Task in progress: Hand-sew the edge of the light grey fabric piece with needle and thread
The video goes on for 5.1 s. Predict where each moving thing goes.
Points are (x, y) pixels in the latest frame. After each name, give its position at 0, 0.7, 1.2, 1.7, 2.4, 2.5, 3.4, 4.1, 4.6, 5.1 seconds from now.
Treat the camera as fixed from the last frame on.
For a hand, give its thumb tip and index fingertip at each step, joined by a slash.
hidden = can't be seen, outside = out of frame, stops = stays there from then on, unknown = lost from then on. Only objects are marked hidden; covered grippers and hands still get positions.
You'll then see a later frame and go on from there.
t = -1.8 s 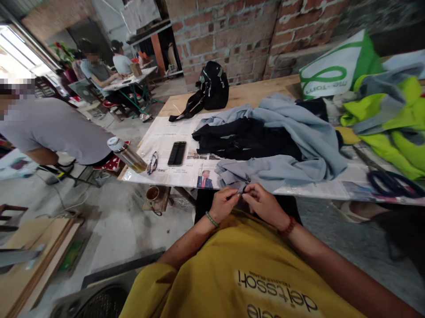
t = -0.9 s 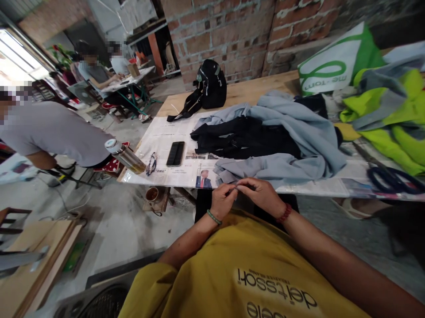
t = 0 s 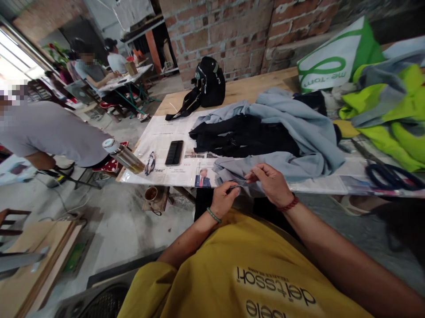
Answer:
light grey fabric garment: (274, 162) (266, 172) (269, 170) (271, 170) (267, 173) (268, 171) (270, 170) stops
sewing needle with thread: (247, 178) (269, 158) (287, 164) (242, 199) (292, 164) (292, 165) (247, 200) (239, 193) (239, 197) (240, 197)
left hand: (239, 189)/(240, 187) (236, 189)/(234, 183) (236, 188)/(235, 188) (233, 189)/(234, 188) (236, 204)/(241, 206) (236, 205)/(241, 206) (237, 206)/(239, 207) (238, 206)/(240, 207) (237, 206)/(241, 206) (237, 204)/(240, 203)
right hand: (253, 167)/(252, 172) (285, 151)/(280, 153) (296, 160)/(288, 159) (245, 201)/(241, 204) (311, 158)/(307, 157) (307, 160)/(303, 159) (254, 201)/(245, 202) (246, 198)/(237, 194) (243, 197)/(239, 199) (240, 194)/(243, 202)

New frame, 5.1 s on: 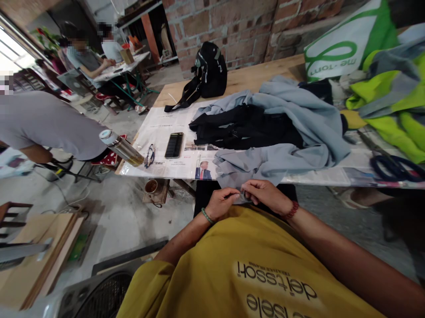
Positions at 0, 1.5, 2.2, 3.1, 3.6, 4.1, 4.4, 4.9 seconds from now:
sewing needle with thread: (241, 188) (250, 188) (241, 192) (240, 193) (240, 193) (239, 193) (240, 192) (240, 188)
right hand: (241, 185)/(243, 194) (250, 188)/(250, 192) (244, 195)/(240, 195) (243, 196)/(239, 196) (243, 197)/(240, 197) (242, 195)/(240, 197) (242, 193)/(240, 196) (242, 189)/(241, 192)

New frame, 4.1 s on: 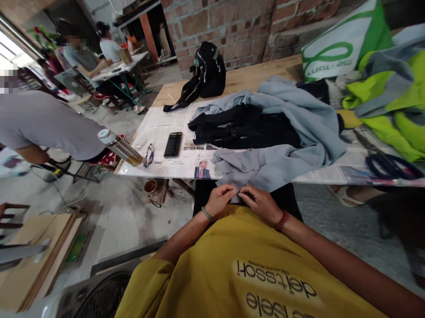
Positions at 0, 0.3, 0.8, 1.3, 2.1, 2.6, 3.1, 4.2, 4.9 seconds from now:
light grey fabric garment: (272, 164) (273, 164) (273, 164) (272, 164) (265, 170) (266, 170) (266, 169) (268, 165) (273, 164)
sewing needle with thread: (238, 192) (239, 191) (239, 187) (236, 187) (264, 159) (271, 158) (274, 161) (276, 162) (302, 176)
left hand: (238, 190)/(237, 192) (238, 190)/(236, 192) (236, 187)/(234, 190) (236, 188)/(235, 191) (235, 191)/(235, 192) (235, 189)/(235, 192) (238, 195)/(242, 192) (253, 204)/(256, 198) (246, 195)/(246, 196)
right hand: (241, 194)/(238, 196) (241, 192)/(239, 195) (241, 187)/(240, 191) (240, 190)/(236, 191) (275, 156)/(269, 156) (280, 159)/(275, 156) (285, 156)/(281, 156) (284, 157)/(282, 158) (318, 171)/(317, 171)

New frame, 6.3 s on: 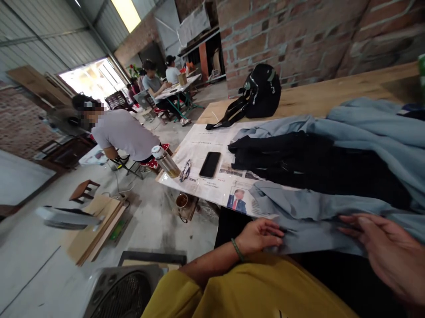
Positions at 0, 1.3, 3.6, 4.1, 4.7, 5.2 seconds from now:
light grey fabric garment: (319, 221) (339, 228) (348, 229) (361, 232) (319, 196) (321, 203)
left hand: (286, 245)/(278, 229) (297, 254)/(294, 244) (281, 247)/(275, 250) (287, 240)/(295, 235) (257, 159)/(262, 153) (268, 184)/(272, 182)
right hand: (355, 218)/(354, 219) (391, 223)/(375, 220) unknown

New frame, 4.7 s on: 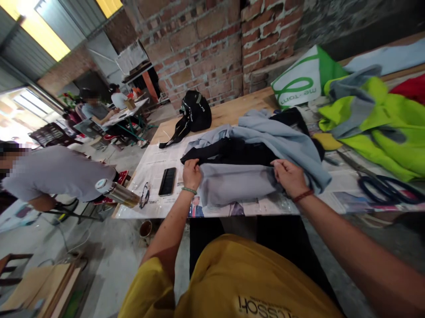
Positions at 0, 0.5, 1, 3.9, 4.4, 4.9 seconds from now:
steel bottle with white lid: (118, 193) (118, 193) (118, 193) (103, 227) (102, 225) (107, 225)
left hand: (197, 166)/(200, 161) (213, 184)/(215, 181) (213, 183)/(215, 181) (102, 231)/(112, 219) (102, 227)/(114, 216) (107, 224)/(119, 215)
right hand: (275, 162)/(270, 163) (270, 169)/(267, 170) (267, 171)/(267, 171) unknown

